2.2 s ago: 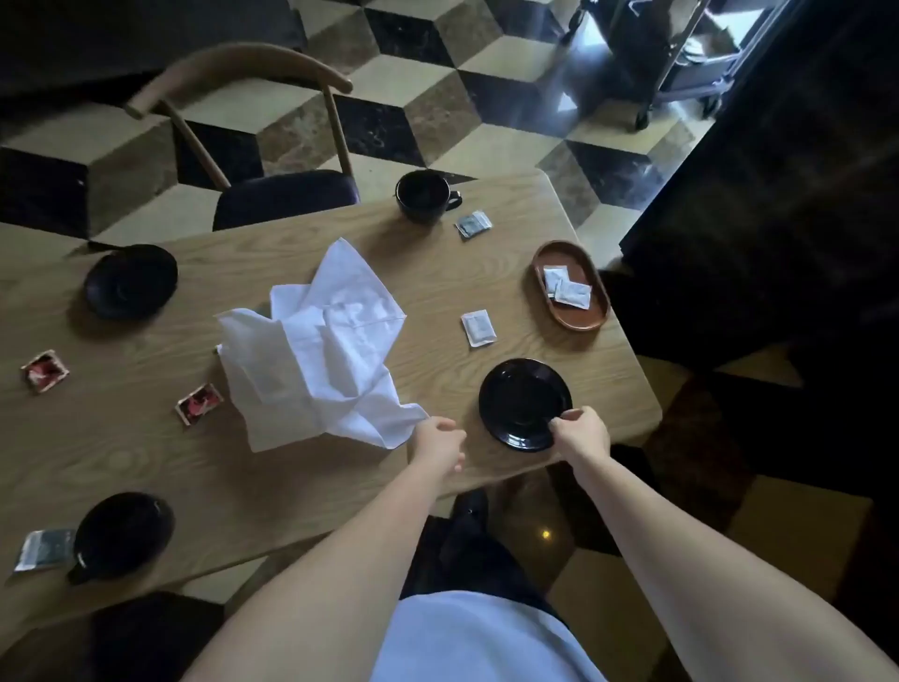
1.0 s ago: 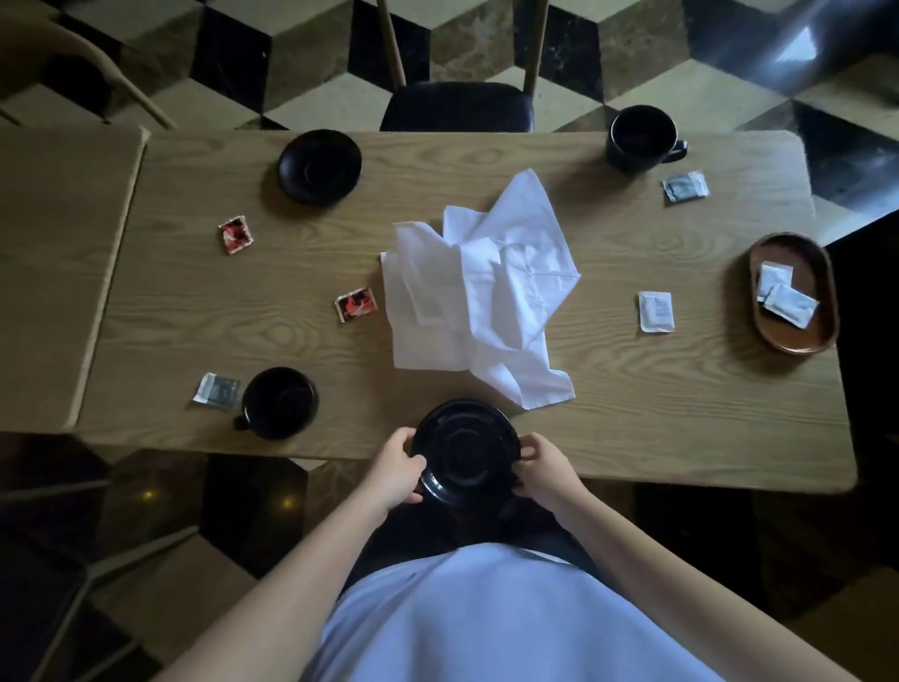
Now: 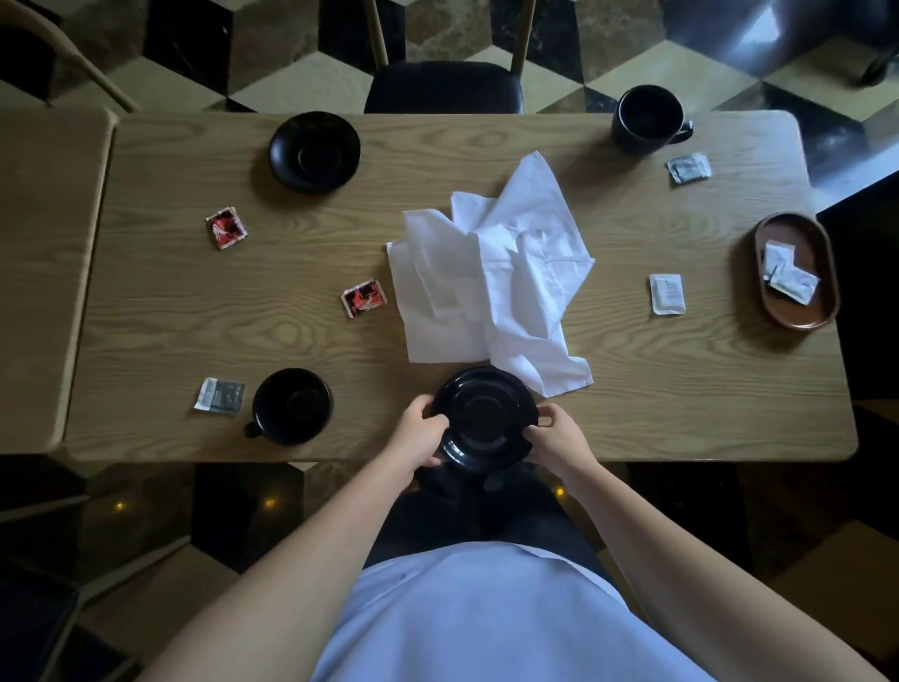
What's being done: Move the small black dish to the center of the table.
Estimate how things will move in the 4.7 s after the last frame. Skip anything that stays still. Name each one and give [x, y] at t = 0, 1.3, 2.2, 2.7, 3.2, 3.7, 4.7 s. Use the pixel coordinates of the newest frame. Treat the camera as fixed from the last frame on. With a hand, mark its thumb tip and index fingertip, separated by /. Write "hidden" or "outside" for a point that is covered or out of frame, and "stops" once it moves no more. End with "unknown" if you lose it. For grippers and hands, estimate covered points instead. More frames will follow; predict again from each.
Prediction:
matte black saucer: [315, 152] [316, 153] [464, 131] [476, 136] stops
left hand: [440, 421]/[435, 397] [283, 182]/[270, 161] [423, 148]/[414, 124] [435, 152]/[441, 127] [435, 148]/[419, 138] [458, 287]/[464, 268] [277, 436]/[280, 423]
right hand: [529, 433]/[526, 418] [369, 160]/[366, 148] [503, 155]/[504, 139] [511, 162]/[515, 146] [509, 148]/[510, 155] [546, 252]/[538, 250] [427, 412]/[421, 410]

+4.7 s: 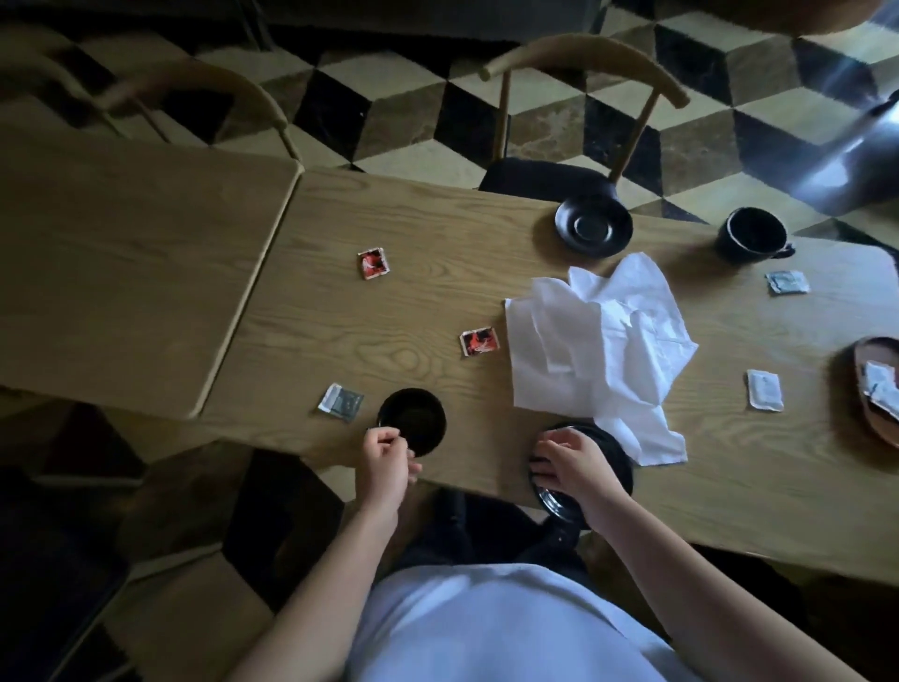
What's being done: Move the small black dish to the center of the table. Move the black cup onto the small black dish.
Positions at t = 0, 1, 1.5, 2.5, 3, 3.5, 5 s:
black cup: [412, 420] [446, 422] [581, 470] [580, 480] [580, 479] [580, 489] [580, 489]
black cup: [751, 235] [751, 235] [751, 235] [751, 235] [751, 235] [751, 235] [726, 211]
left hand: [398, 445]/[401, 434] [419, 422]/[411, 433] [559, 459]/[541, 464] [564, 471]/[549, 474] [570, 471]/[550, 468] [626, 337]/[613, 331] [709, 221]/[710, 210]
right hand: [539, 450]/[533, 447] [473, 435]/[466, 421] [609, 494]/[606, 484] [606, 497]/[609, 491] [602, 494]/[610, 491] [683, 413]/[678, 429] [755, 221]/[742, 214]

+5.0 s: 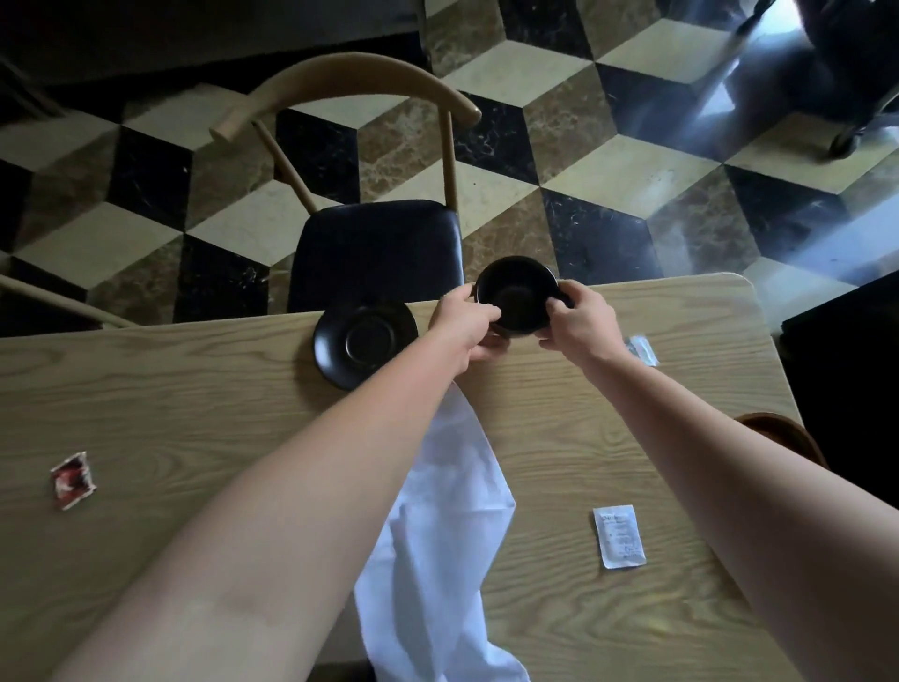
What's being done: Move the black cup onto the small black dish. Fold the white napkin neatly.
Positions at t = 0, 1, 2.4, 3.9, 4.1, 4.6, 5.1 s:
black cup: [515, 295] [362, 328] stops
white cloth napkin: [435, 527] [435, 527] [435, 527] [259, 623] outside [221, 632] outside
left hand: [496, 317]/[499, 296] [338, 340]/[338, 317] [338, 543]/[340, 549] outside outside outside unknown
right hand: [555, 303]/[538, 294] [405, 334]/[388, 334] [432, 504]/[448, 498] outside outside outside unknown

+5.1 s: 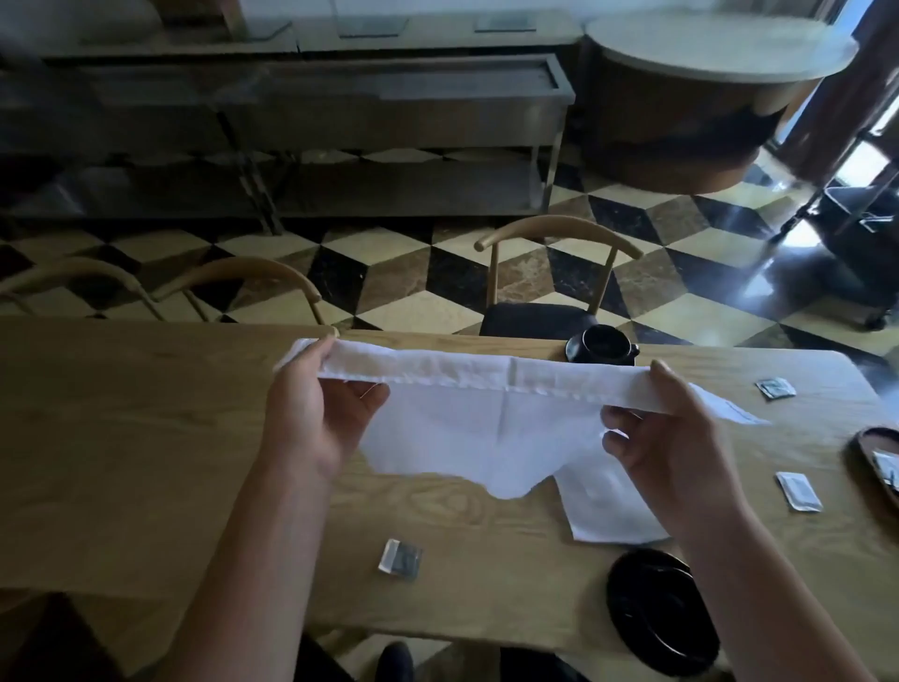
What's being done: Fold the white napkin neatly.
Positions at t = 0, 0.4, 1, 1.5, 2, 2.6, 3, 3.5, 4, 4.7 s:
white cloth napkin: [492, 415] [413, 363] [402, 376] [415, 500] [403, 477] [413, 448] [424, 441] stops
left hand: [341, 341]/[350, 354] [310, 244]/[339, 264] [289, 396]/[288, 401] [288, 632]/[285, 639] [285, 532]/[280, 520] [315, 425]/[313, 427] [335, 405]/[334, 407] [339, 401]/[335, 400] [345, 455]/[327, 471] [334, 480]/[337, 486]
right hand: [640, 364]/[631, 378] [541, 251]/[537, 262] [487, 439]/[487, 443] [499, 620]/[503, 623] [517, 551]/[543, 537] [517, 432]/[523, 447] [509, 398]/[516, 411] [512, 395]/[518, 404] [487, 463]/[504, 455] [379, 512]/[374, 476]

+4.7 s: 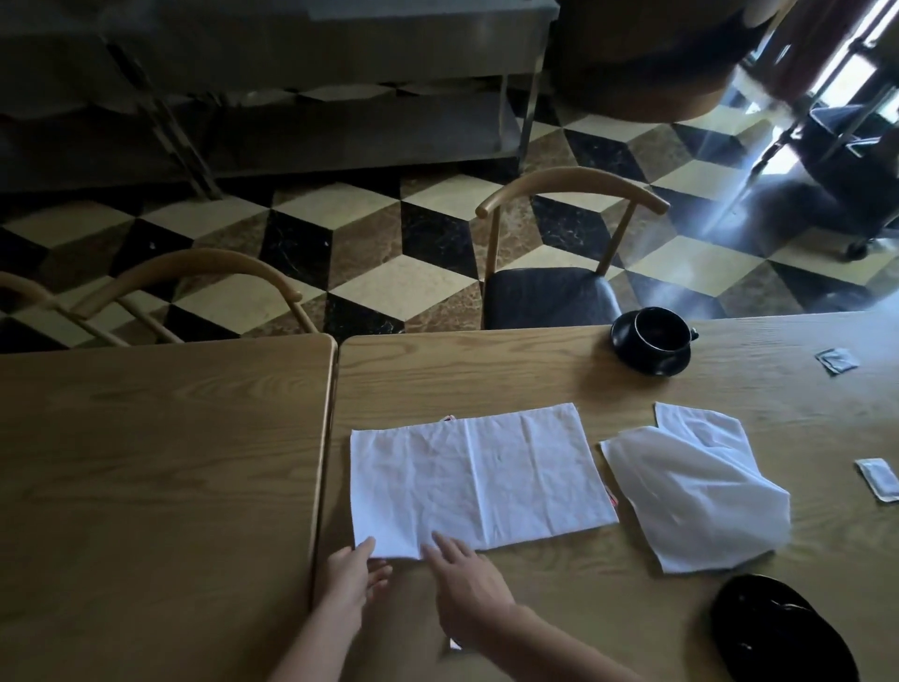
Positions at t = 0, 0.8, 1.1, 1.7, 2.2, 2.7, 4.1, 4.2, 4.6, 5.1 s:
white cloth napkin: [475, 481] [476, 483] [479, 484] [547, 503] [509, 464] [465, 365] [448, 453] [448, 447] [448, 444] [445, 437]
left hand: [376, 545]/[380, 549] [366, 557]/[369, 561] [386, 540]/[384, 543] [504, 514]/[517, 548] [436, 444]/[441, 451] [365, 269]/[368, 278] [387, 444]/[386, 446] [386, 421]/[386, 425] [395, 395]/[389, 401] [400, 402]/[391, 402]
right hand: [447, 588]/[428, 536] [591, 571]/[603, 521] [549, 552]/[571, 511] [501, 492]/[492, 537] [545, 449]/[545, 512] [592, 261]/[586, 276] [504, 421]/[510, 431] [500, 403]/[507, 415] [496, 384]/[506, 397] [479, 410]/[483, 398]

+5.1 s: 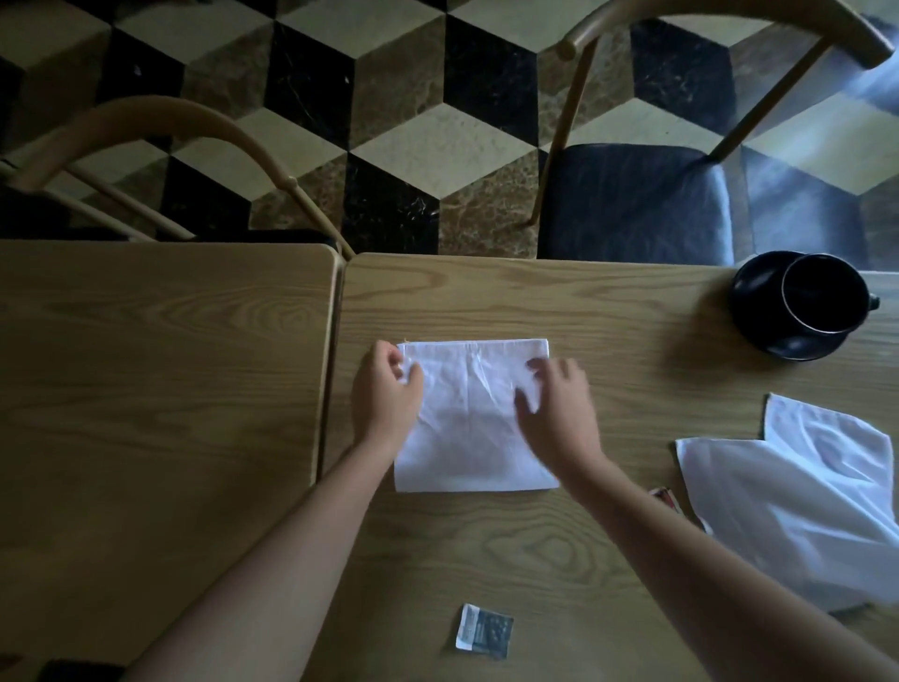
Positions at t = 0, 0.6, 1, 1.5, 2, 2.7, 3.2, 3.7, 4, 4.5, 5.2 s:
white cloth napkin: [472, 415] [474, 417] [473, 417] [477, 421] [475, 544] [475, 515] [479, 492] [478, 488] [478, 490] [477, 497] [472, 505]
left hand: [416, 367]/[404, 369] [427, 473]/[431, 480] [384, 469]/[379, 477] [405, 469]/[400, 474] [396, 605]/[385, 556] [398, 505]/[404, 509] [406, 458]/[397, 466] [440, 522]/[452, 532] [437, 518]/[450, 527] [417, 514]/[424, 522] [491, 539]/[492, 528]
right hand: [521, 391]/[528, 371] [538, 488]/[531, 489] [551, 471]/[566, 472] [551, 468]/[554, 484] [556, 615]/[559, 628] [555, 507]/[550, 519] [557, 470]/[553, 478] [458, 531]/[456, 533] [472, 526]/[472, 536] [556, 499]/[561, 507] [500, 501]/[506, 490]

